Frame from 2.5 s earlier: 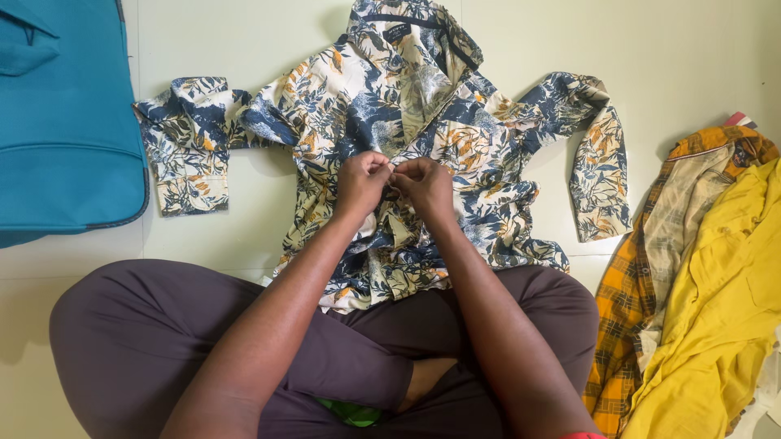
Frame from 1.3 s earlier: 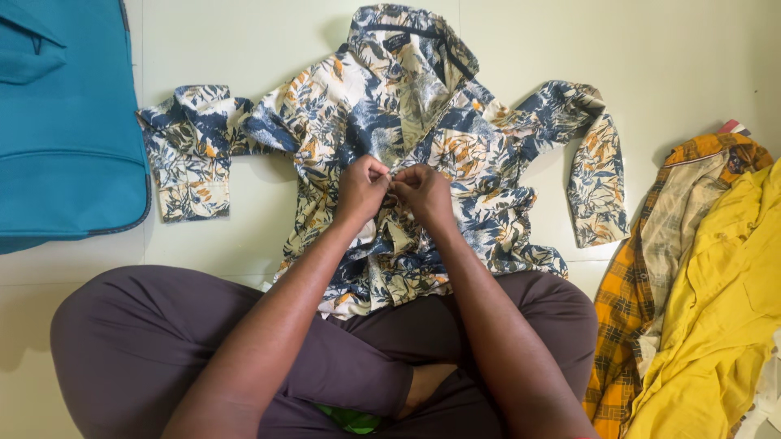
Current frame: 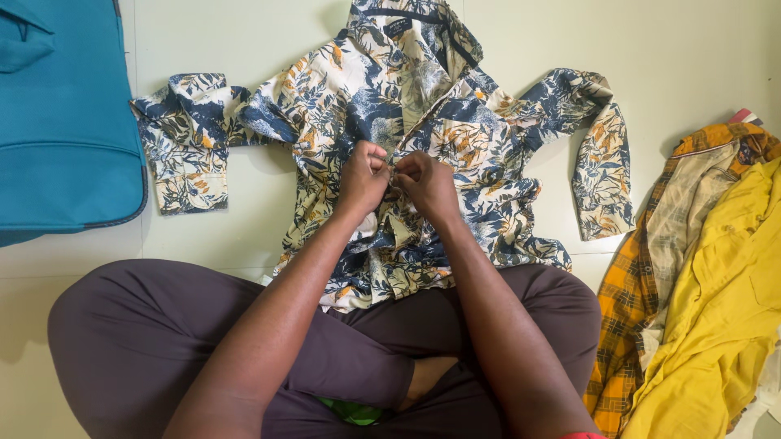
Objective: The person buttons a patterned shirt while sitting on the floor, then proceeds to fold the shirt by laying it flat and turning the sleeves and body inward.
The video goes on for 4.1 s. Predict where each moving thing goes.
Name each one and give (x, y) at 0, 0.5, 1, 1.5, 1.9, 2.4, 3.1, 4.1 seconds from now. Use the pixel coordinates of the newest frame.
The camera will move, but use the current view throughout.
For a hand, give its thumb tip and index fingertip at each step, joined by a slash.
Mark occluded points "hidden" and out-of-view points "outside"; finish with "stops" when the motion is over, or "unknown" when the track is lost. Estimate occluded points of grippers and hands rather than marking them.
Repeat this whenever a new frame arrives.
leaf-patterned long-sleeve shirt: (400, 169) (399, 169) (399, 171) (401, 182) (407, 185) stops
left hand: (386, 168)/(380, 153) (385, 170)/(383, 154) (379, 183)/(372, 141) (365, 179)/(364, 148) (386, 164)/(386, 154) (396, 171)/(392, 154) (404, 158)/(397, 150) (397, 168)/(401, 161)
right hand: (398, 178)/(401, 166) (399, 178)/(400, 173) (410, 194)/(421, 151) (425, 217)/(429, 182) (409, 163)/(407, 156) (422, 168)/(437, 153) (423, 167)/(442, 148) (419, 168)/(420, 171)

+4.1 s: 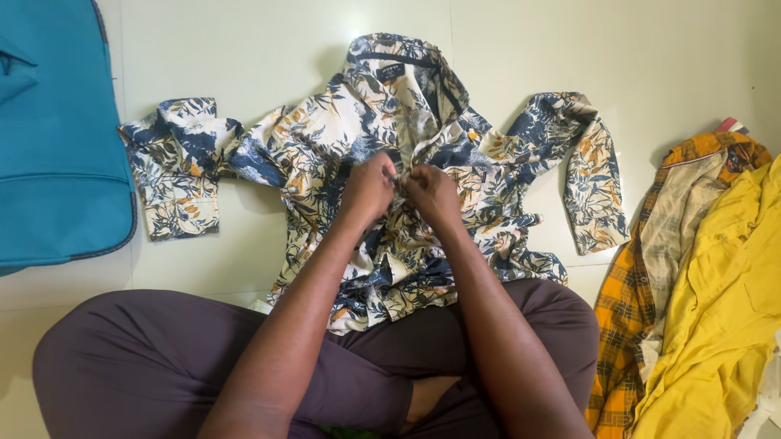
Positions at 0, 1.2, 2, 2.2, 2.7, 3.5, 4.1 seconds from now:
left hand: (387, 183)/(391, 176) (399, 173)/(388, 158) (391, 174)/(393, 166) (392, 175)/(394, 174) (386, 166)/(385, 165) (395, 157)/(384, 155) (396, 165)/(398, 156)
right hand: (409, 183)/(409, 185) (415, 170)/(409, 161) (403, 168)/(404, 173) (403, 167)/(403, 170) (406, 168)/(409, 168) (405, 172)/(418, 158) (407, 166)/(411, 164)

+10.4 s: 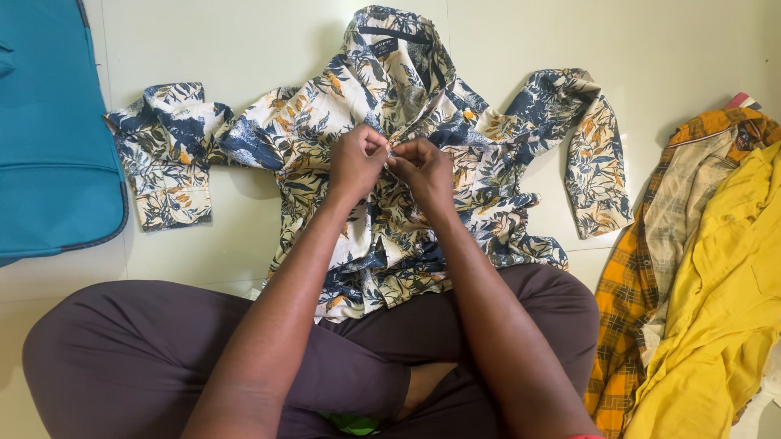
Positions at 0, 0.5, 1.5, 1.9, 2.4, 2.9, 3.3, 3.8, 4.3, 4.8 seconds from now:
left hand: (385, 149)/(384, 144) (377, 141)/(375, 137) (375, 140)/(378, 138) (374, 159)/(378, 147) (384, 158)/(368, 144) (375, 131)/(373, 133) (373, 125)/(370, 123) (389, 151)/(380, 147) (389, 158)/(382, 149) (390, 139)/(374, 135)
right hand: (392, 162)/(397, 154) (394, 164)/(401, 154) (413, 167)/(428, 175) (437, 160)/(444, 150) (434, 164)/(453, 130) (409, 150)/(413, 145) (403, 165)/(405, 143) (417, 154)/(414, 151) (429, 153)/(429, 147) (411, 157)/(428, 132)

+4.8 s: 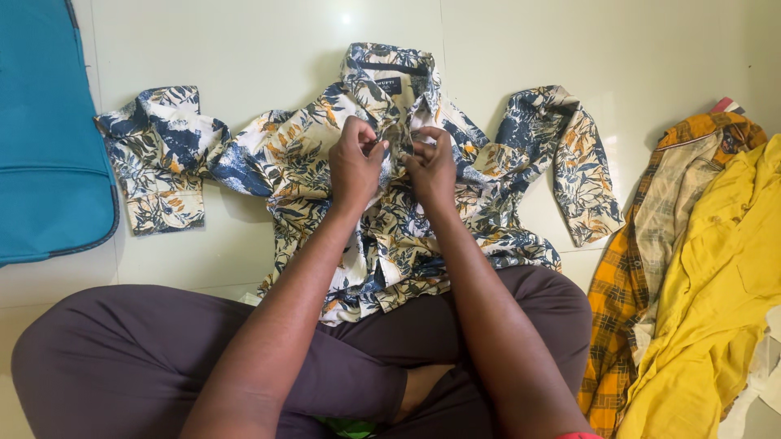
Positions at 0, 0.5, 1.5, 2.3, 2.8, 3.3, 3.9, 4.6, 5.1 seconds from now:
left hand: (385, 142)/(369, 138) (389, 147)/(380, 137) (383, 141)/(386, 136) (377, 140)/(377, 129) (366, 132)/(362, 125) (378, 150)/(376, 141) (381, 146)/(380, 141) stops
right hand: (407, 160)/(423, 135) (405, 151)/(409, 136) (398, 147)/(396, 148) (395, 145)/(399, 151) (397, 166)/(408, 132) (388, 170)/(394, 155) (400, 152)/(409, 137) (395, 157)/(398, 143) (398, 147)/(400, 148)

